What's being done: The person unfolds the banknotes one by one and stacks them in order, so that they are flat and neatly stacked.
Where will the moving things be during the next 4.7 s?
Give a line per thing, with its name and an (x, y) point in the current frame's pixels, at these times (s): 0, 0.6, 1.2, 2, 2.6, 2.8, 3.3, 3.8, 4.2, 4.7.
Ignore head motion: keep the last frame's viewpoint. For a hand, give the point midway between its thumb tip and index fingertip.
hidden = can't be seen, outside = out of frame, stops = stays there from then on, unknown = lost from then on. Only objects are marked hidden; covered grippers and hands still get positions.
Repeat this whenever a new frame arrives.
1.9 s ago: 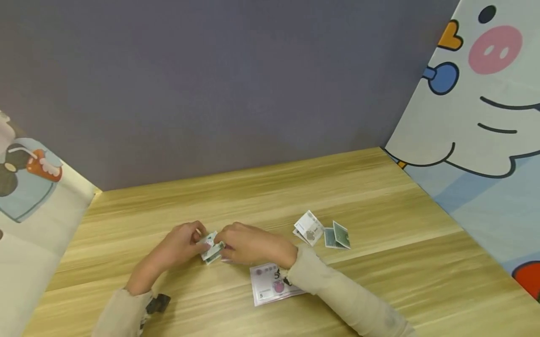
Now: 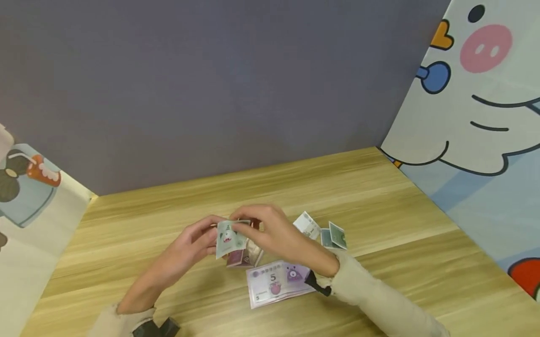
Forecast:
pale green 2 banknote: (229, 239) (259, 259) (265, 267) (261, 254) (267, 255) (273, 259) (282, 276) (284, 283) stops
left hand: (225, 230) (259, 248) (267, 260) (254, 242) (249, 253) (254, 258) (263, 278) (264, 285) stops
right hand: (231, 228) (256, 246) (266, 251) (275, 248) (289, 243) (292, 247) (299, 264) (299, 272) (300, 271) (302, 268)

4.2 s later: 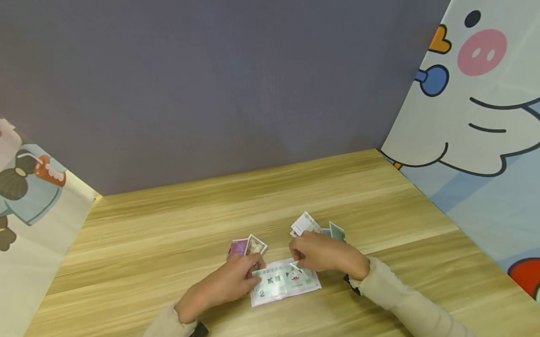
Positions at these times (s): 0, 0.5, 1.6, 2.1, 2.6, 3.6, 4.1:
white 1 banknote: (305, 224) (305, 224) (309, 229) (304, 234) (301, 238) (278, 242) (271, 236)
left hand: (264, 280) (264, 278) (273, 276) (274, 267) (272, 253) (268, 250) (260, 241)
right hand: (301, 268) (302, 265) (315, 220) (308, 231) (302, 231) (275, 232) (277, 221)

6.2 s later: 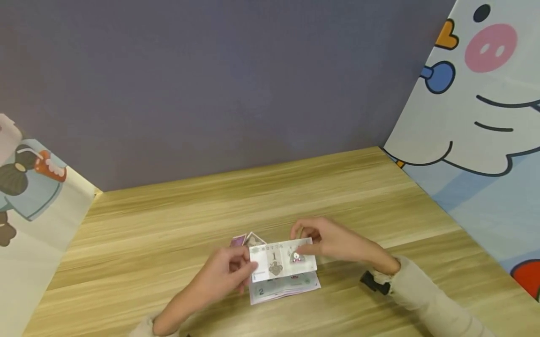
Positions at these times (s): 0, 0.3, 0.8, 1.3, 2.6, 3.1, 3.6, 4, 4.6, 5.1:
white 1 banknote: (283, 258) (284, 271) (282, 279) stops
brown folded banknote: (255, 240) (255, 240) (255, 240) (255, 240) (255, 240) (255, 240) (255, 240) (250, 251) (256, 235) (256, 230)
left hand: (256, 275) (258, 286) (256, 295) (257, 292) (261, 287) (264, 289) (236, 257) (231, 245) (239, 246) (231, 239)
right hand: (296, 250) (296, 261) (292, 272) (291, 270) (289, 276) (289, 273) (276, 252) (252, 249) (261, 245) (260, 239)

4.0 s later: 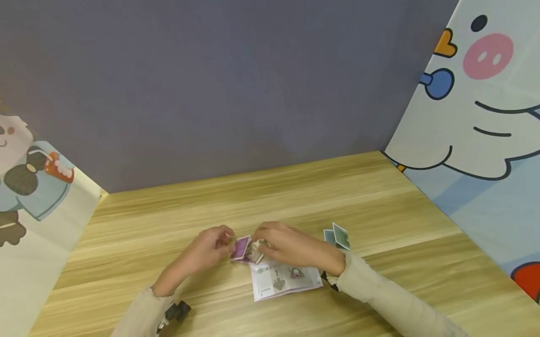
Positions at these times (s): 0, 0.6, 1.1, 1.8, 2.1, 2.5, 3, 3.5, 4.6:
magenta banknote: (240, 248) (246, 246) (235, 239) (249, 233) (251, 227) (249, 230) (249, 225) (251, 225) (270, 233)
brown folded banknote: (256, 251) (261, 236) (261, 230) (264, 231) stops
left hand: (236, 245) (243, 247) (235, 240) (254, 232) (252, 225) (252, 225) (253, 217) (253, 219) (257, 234)
right hand: (256, 249) (264, 246) (264, 240) (260, 232) (261, 228) (259, 225) (261, 225) (261, 225) (283, 232)

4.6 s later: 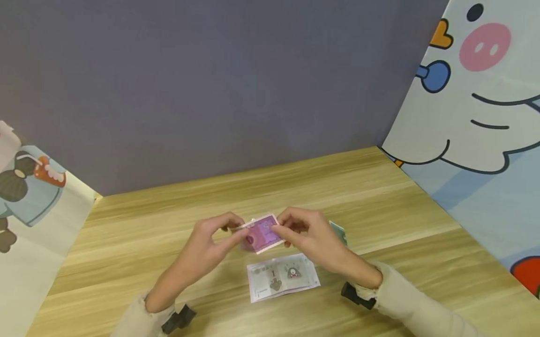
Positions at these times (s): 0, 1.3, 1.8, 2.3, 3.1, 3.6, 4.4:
magenta banknote: (262, 234) (277, 276) (278, 275) (281, 276) (281, 273) (272, 275) (272, 275)
left hand: (249, 235) (274, 271) (274, 273) (276, 276) (281, 284) (282, 278) (312, 250)
right hand: (276, 233) (302, 268) (303, 269) (304, 268) (296, 271) (312, 249) (339, 227)

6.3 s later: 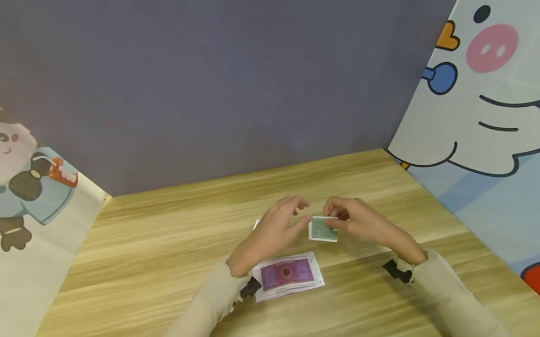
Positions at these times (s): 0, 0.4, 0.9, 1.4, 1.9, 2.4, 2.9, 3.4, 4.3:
dark green banknote: (323, 229) (306, 229) (284, 242) (277, 243) (274, 238) (274, 242) (279, 243) (283, 230) (282, 262)
left hand: (315, 215) (299, 229) (275, 244) (272, 241) (270, 239) (270, 239) (272, 245) (259, 237) (257, 271)
right hand: (328, 223) (313, 223) (285, 228) (280, 235) (280, 240) (277, 236) (283, 239) (298, 227) (298, 254)

